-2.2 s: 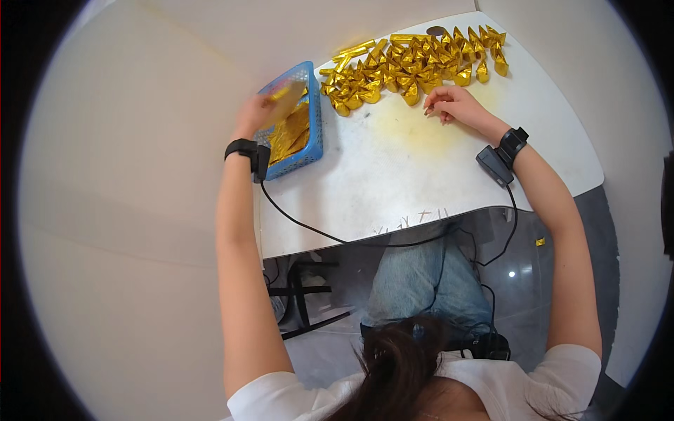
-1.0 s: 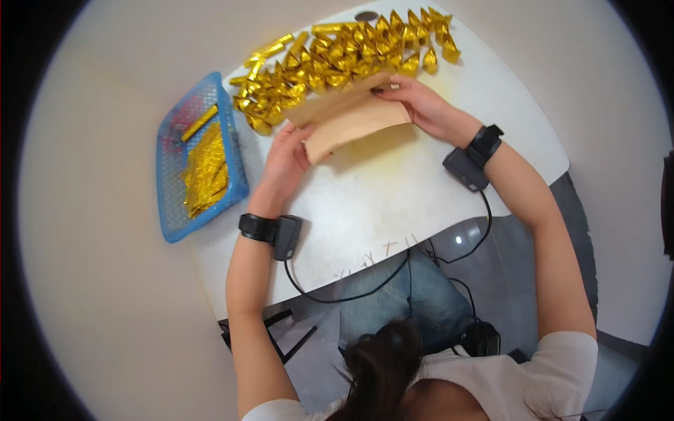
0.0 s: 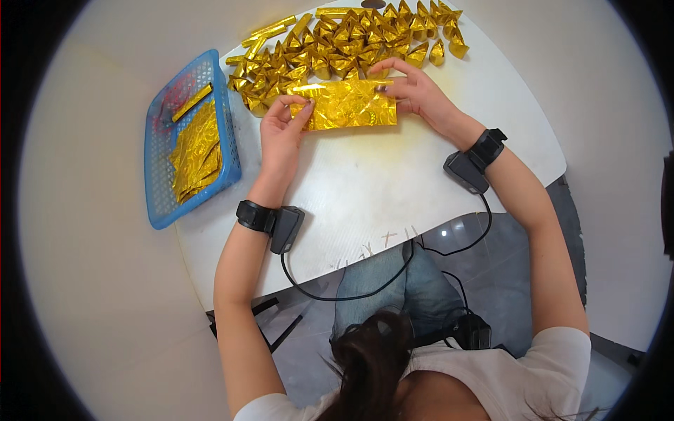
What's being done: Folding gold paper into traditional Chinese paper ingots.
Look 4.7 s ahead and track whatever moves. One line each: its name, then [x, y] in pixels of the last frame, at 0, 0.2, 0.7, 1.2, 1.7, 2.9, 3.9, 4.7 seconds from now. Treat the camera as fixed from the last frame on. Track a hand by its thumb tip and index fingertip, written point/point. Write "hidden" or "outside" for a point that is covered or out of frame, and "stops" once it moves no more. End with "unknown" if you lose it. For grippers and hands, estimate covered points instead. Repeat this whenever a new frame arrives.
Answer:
gold foil paper sheet: [345, 105] [341, 101] [321, 109] [329, 115] [334, 116] [336, 110] [334, 111] [357, 99]
left hand: [310, 107]/[306, 101] [305, 102]/[304, 94] [323, 107]/[319, 93] [325, 108]/[333, 95] [339, 116]/[335, 98] [336, 113]/[330, 94] [359, 131]/[347, 103] [346, 115]/[351, 101]
right hand: [389, 90]/[375, 81] [385, 97]/[368, 81] [378, 127]/[360, 118] [377, 148]/[351, 135] [383, 126]/[365, 116] [392, 120]/[365, 113] [374, 110]/[375, 93] [382, 91]/[370, 83]

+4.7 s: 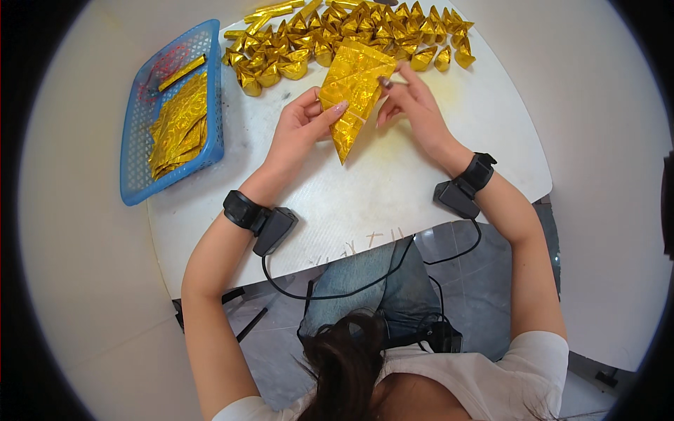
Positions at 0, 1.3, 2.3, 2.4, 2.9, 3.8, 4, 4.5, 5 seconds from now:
gold foil paper sheet: [354, 93] [346, 96] [344, 109] [345, 108] [348, 115] [348, 105] [358, 118] [346, 115] [332, 100]
left hand: [341, 106]/[347, 94] [331, 100]/[325, 71] [351, 127]/[338, 75] [354, 126]/[340, 74] [363, 143]/[351, 78] [354, 127]/[337, 76] [349, 129]/[346, 87] [322, 120]/[332, 85] [304, 101]/[296, 74]
right hand: [382, 88]/[370, 78] [385, 101]/[375, 90] [375, 99]/[375, 85] [373, 99]/[373, 84] [369, 115]/[370, 83] [372, 120]/[363, 99] [376, 116]/[374, 112] [377, 112]/[371, 105] [368, 111]/[363, 90]

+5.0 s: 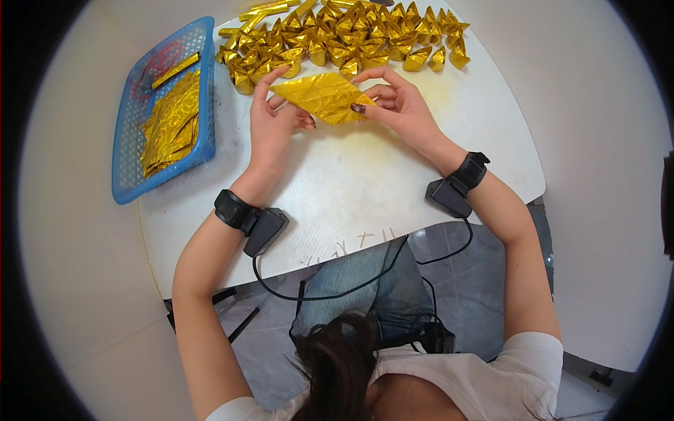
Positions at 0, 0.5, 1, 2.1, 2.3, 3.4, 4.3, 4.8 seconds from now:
gold foil paper sheet: [326, 98] [333, 98] [343, 104] [331, 103] [331, 105] [333, 115] [352, 106] [352, 109]
left hand: [298, 98]/[290, 71] [315, 95]/[321, 95] [322, 97]/[337, 96] [323, 101]/[331, 88] [312, 90]/[330, 89] [329, 111]/[329, 117] [336, 128]/[352, 104] [352, 136]/[354, 90]
right hand: [362, 109]/[358, 88] [368, 103]/[360, 85] [374, 102]/[363, 89] [363, 112]/[342, 92] [362, 113]/[340, 93] [373, 110]/[357, 101] [379, 87]/[375, 58] [381, 90]/[369, 70]

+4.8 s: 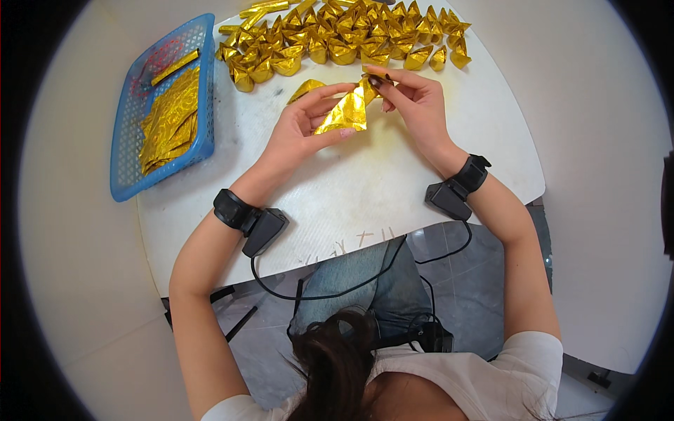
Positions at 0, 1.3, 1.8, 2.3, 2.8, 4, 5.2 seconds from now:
gold foil paper sheet: [352, 107] [344, 104] [342, 115] [343, 126] [344, 126] [347, 133] [334, 106]
left hand: [352, 135]/[354, 89] [328, 102]/[348, 90] [332, 105]/[340, 88] [340, 121]/[335, 84] [341, 123]/[337, 86] [349, 137]/[344, 90] [293, 87]/[315, 96]
right hand: [382, 89]/[370, 69] [374, 98]/[361, 75] [358, 106]/[361, 91] [356, 117]/[343, 107] [357, 113]/[339, 103] [354, 110]/[356, 119] [368, 99]/[363, 95]

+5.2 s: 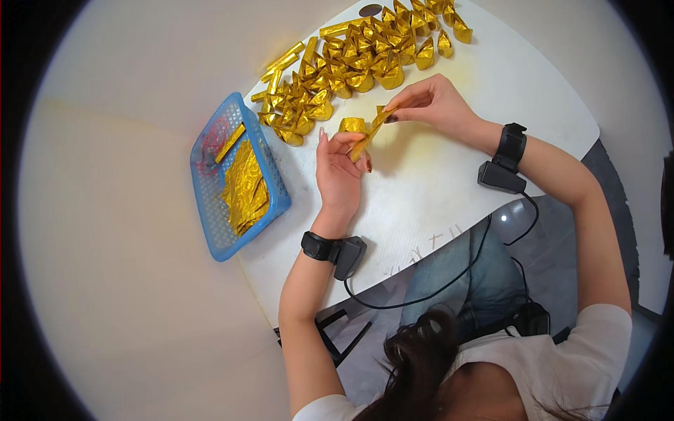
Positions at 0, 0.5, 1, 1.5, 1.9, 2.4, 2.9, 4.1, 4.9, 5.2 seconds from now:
gold foil paper sheet: [370, 135] [379, 158] [391, 166] [377, 154] [376, 152] [371, 134] [377, 134] [383, 136] stops
left hand: [329, 133]/[352, 132] [371, 138]/[387, 137] [376, 138]/[386, 141] [358, 132]/[369, 133] [360, 131]/[368, 131] [363, 133]/[360, 130] [379, 144]/[358, 109] [373, 139]/[377, 119] [372, 137]/[377, 120] [378, 139]/[379, 121]
right hand: [396, 117]/[391, 114] [402, 135]/[389, 131] [405, 136]/[391, 136] [399, 153]/[380, 148] [406, 176]/[393, 173] [395, 149]/[391, 145] [392, 134]/[386, 127] [396, 134]/[383, 129] [396, 131]/[388, 129] [396, 131]/[389, 122]

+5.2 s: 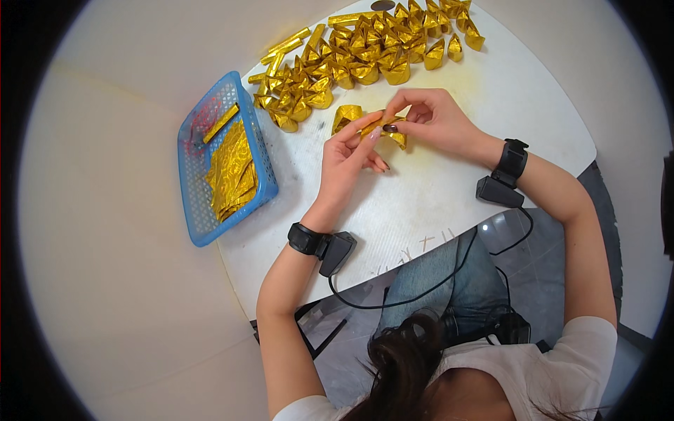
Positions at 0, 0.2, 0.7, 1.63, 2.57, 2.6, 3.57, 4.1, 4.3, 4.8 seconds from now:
gold foil paper sheet: [385, 129] [385, 129] [389, 128] [383, 126] [392, 140] [392, 140] [379, 134] [386, 142] stops
left hand: [378, 134]/[381, 116] [379, 134]/[382, 115] [388, 144]/[385, 113] [372, 132]/[369, 106] [402, 162]/[394, 112] [402, 162]/[395, 112] [391, 145]/[393, 123] [386, 137]/[391, 129] [381, 136]/[366, 123] [384, 137]/[372, 135]
right hand: [397, 127]/[392, 117] [398, 127]/[394, 109] [398, 122]/[393, 111] [396, 128]/[392, 113] [397, 142]/[400, 116] [397, 143]/[399, 115] [394, 127]/[397, 122] [394, 127]/[399, 128] stops

